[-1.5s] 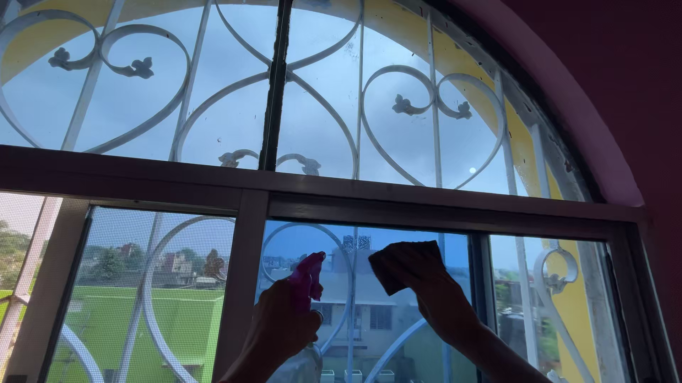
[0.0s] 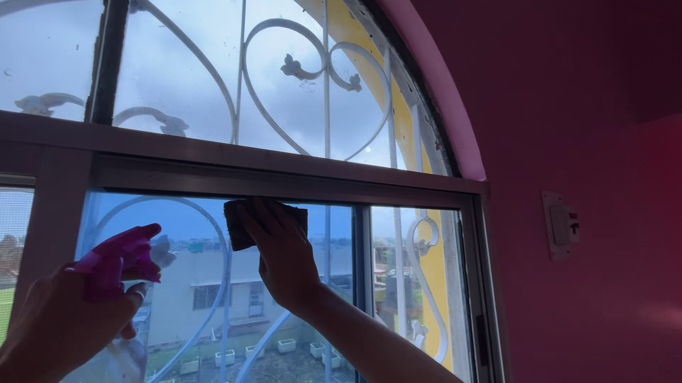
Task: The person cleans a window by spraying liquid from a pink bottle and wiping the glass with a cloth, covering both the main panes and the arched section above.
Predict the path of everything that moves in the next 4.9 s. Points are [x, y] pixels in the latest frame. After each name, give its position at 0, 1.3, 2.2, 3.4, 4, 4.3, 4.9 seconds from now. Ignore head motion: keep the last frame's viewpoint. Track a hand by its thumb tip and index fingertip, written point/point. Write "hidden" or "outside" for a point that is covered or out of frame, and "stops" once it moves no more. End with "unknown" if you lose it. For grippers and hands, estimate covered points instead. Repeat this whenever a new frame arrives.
pink spray bottle: [107, 298] [211, 250] [351, 257] [169, 290] [50, 350] [32, 340] [42, 332]
dark brown cloth: [262, 222] [313, 216] [422, 225] [331, 231] [289, 251] [279, 246] [273, 244]
left hand: [137, 302]/[147, 236] [238, 240]/[238, 185] [364, 257]/[365, 236] [199, 279]/[204, 219] [103, 292]/[122, 225] [81, 275]/[102, 220] [70, 288]/[103, 232]
right hand: [268, 244]/[243, 208] [329, 229]/[304, 204] [434, 238]/[426, 215] [334, 246]/[338, 210] [292, 260]/[298, 222] [280, 255]/[288, 218] [272, 254]/[282, 221]

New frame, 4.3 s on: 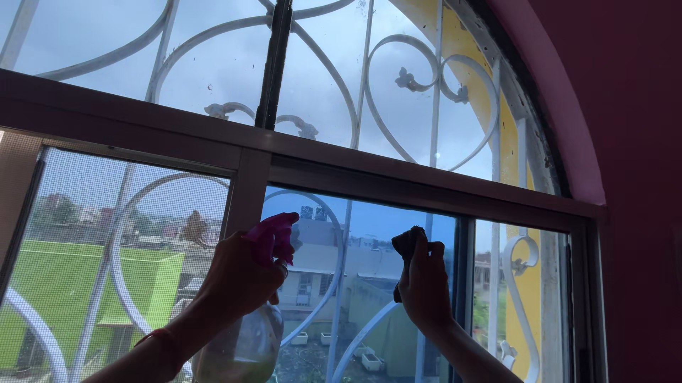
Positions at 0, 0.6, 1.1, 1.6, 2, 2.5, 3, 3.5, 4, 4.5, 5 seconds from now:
pink spray bottle: [256, 298] [257, 293] [251, 295] [258, 298] [262, 311] [272, 344] [335, 353] [412, 382] outside outside outside
dark brown cloth: [409, 252] [404, 249] [406, 247] [379, 239] [336, 255] [330, 293] [388, 315] [438, 326] [484, 345] [506, 372] [505, 281]
left hand: [285, 255]/[297, 213] [276, 263]/[291, 222] [274, 258]/[286, 217] [284, 259]/[296, 221] [286, 274]/[296, 235] [290, 307]/[300, 260] [345, 326]/[352, 272] [416, 357]/[418, 307] outside/[445, 357] outside outside
right hand: [409, 260]/[420, 228] [401, 258]/[414, 230] [404, 256]/[414, 227] [380, 253]/[391, 220] [337, 275]/[336, 240] [342, 304]/[316, 286] [390, 318]/[379, 318] [448, 329]/[432, 328] [491, 346]/[480, 348] [510, 373]/[499, 375] [501, 299]/[506, 280]

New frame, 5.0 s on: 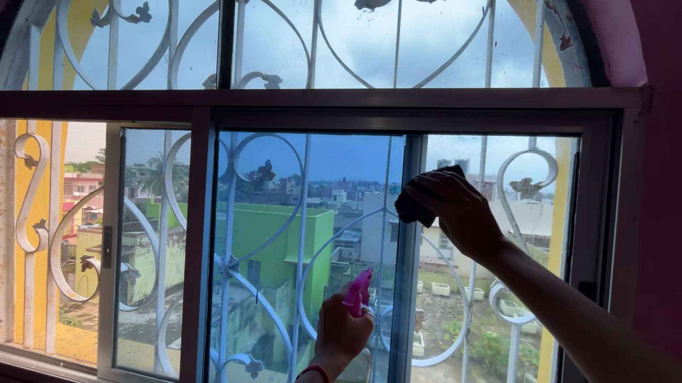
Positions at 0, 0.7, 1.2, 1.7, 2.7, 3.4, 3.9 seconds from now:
pink spray bottle: [353, 319] [343, 320] [367, 334] [395, 333] [402, 359] outside outside
dark brown cloth: [424, 198] [444, 197] [478, 214] [473, 308] [493, 314] [506, 355] outside
left hand: [359, 306]/[364, 291] [351, 310]/[355, 296] [373, 321]/[381, 304] [399, 318]/[404, 305] [408, 339]/[416, 330] outside/[417, 373] outside
right hand: [429, 217]/[415, 195] [454, 210]/[432, 196] [496, 223]/[465, 213] [492, 311]/[460, 309] [507, 327]/[485, 300] [527, 363]/[498, 331] outside/[489, 379]

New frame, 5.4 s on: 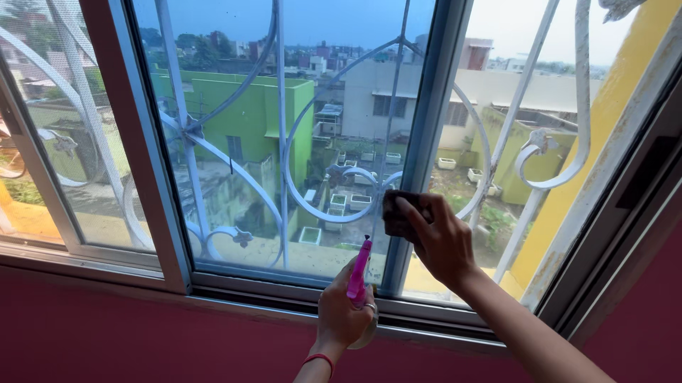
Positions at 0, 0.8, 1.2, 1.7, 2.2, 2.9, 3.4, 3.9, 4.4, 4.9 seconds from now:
pink spray bottle: [359, 295] [297, 284] [266, 209] [222, 135] [208, 151] [179, 221] [192, 245] [204, 260] [208, 282] [210, 278]
dark brown cloth: [405, 215] [355, 236] [364, 173] outside [308, 23] [278, 131] [269, 152] [265, 189] [261, 217] [257, 245]
left hand: [367, 293]/[361, 255] [303, 280]/[308, 253] [278, 201]/[275, 142] [234, 118]/[228, 48] [220, 142]/[218, 69] [188, 205]/[192, 181] [201, 233]/[206, 204] [209, 253]/[216, 225] [214, 273]/[221, 245] [216, 273]/[223, 244]
right hand: [415, 232]/[404, 204] [362, 248]/[341, 223] [370, 189]/[347, 153] outside [316, 53]/outside [301, 148]/[261, 106] [291, 175]/[248, 137] [282, 215]/[246, 174] [279, 238]/[243, 204] [276, 265]/[242, 231]

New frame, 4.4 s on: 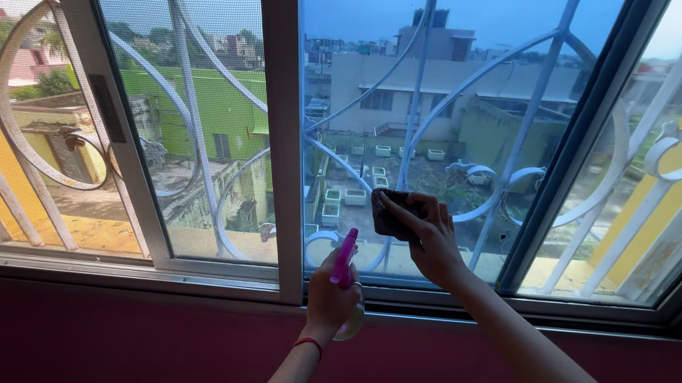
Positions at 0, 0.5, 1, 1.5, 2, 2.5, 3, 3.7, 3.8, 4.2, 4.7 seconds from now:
pink spray bottle: [345, 284] [345, 280] [344, 279] [348, 282] [347, 282] [353, 277] [468, 297] [600, 368] [608, 362] [613, 331] [579, 290]
dark brown cloth: [400, 214] [390, 243] [389, 254] [392, 275] [418, 302] [514, 368] [578, 349] [679, 351] outside outside [652, 265]
left hand: [350, 275]/[354, 244] [350, 275]/[353, 244] [346, 269]/[351, 242] [351, 272]/[355, 245] [351, 275]/[355, 244] [359, 269]/[361, 244] [478, 290]/[473, 258] [603, 376]/[600, 353] [610, 369]/[608, 353] [614, 335]/[618, 326] [576, 278]/[582, 261]
right hand: [415, 235]/[384, 200] [408, 264]/[378, 229] [412, 275]/[376, 240] [416, 296]/[379, 261] [442, 318]/[411, 288] [523, 365]/[509, 345] [579, 333]/[574, 324] [671, 334]/[676, 329] [675, 337]/[679, 333] [681, 329]/outside [647, 274]/[657, 259]

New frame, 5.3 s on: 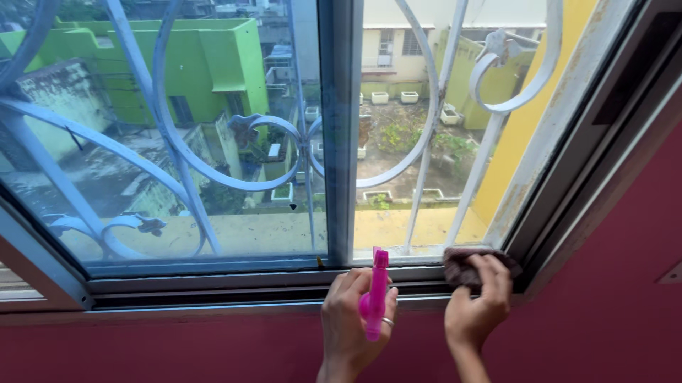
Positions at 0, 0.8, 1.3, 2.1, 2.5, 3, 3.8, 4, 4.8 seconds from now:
pink spray bottle: [372, 303] [174, 294] [76, 294] outside outside [105, 289] [268, 298] [290, 300] [288, 291]
dark brown cloth: [477, 266] [346, 276] [282, 271] [220, 274] [116, 282] [255, 277] [408, 265] [447, 262] [468, 253]
left hand: [392, 291]/[386, 276] [199, 280]/[180, 255] [97, 280]/[85, 242] outside outside [134, 274]/[126, 241] [289, 285]/[286, 254] [307, 287]/[302, 254] [306, 271]/[298, 278]
right hand: [470, 282]/[472, 255] [347, 297]/[339, 269] [282, 293]/[275, 264] [216, 293]/[210, 264] [105, 307]/[87, 278] [256, 297]/[247, 272] [405, 272]/[404, 259] [443, 269]/[442, 255] [462, 262]/[482, 247]

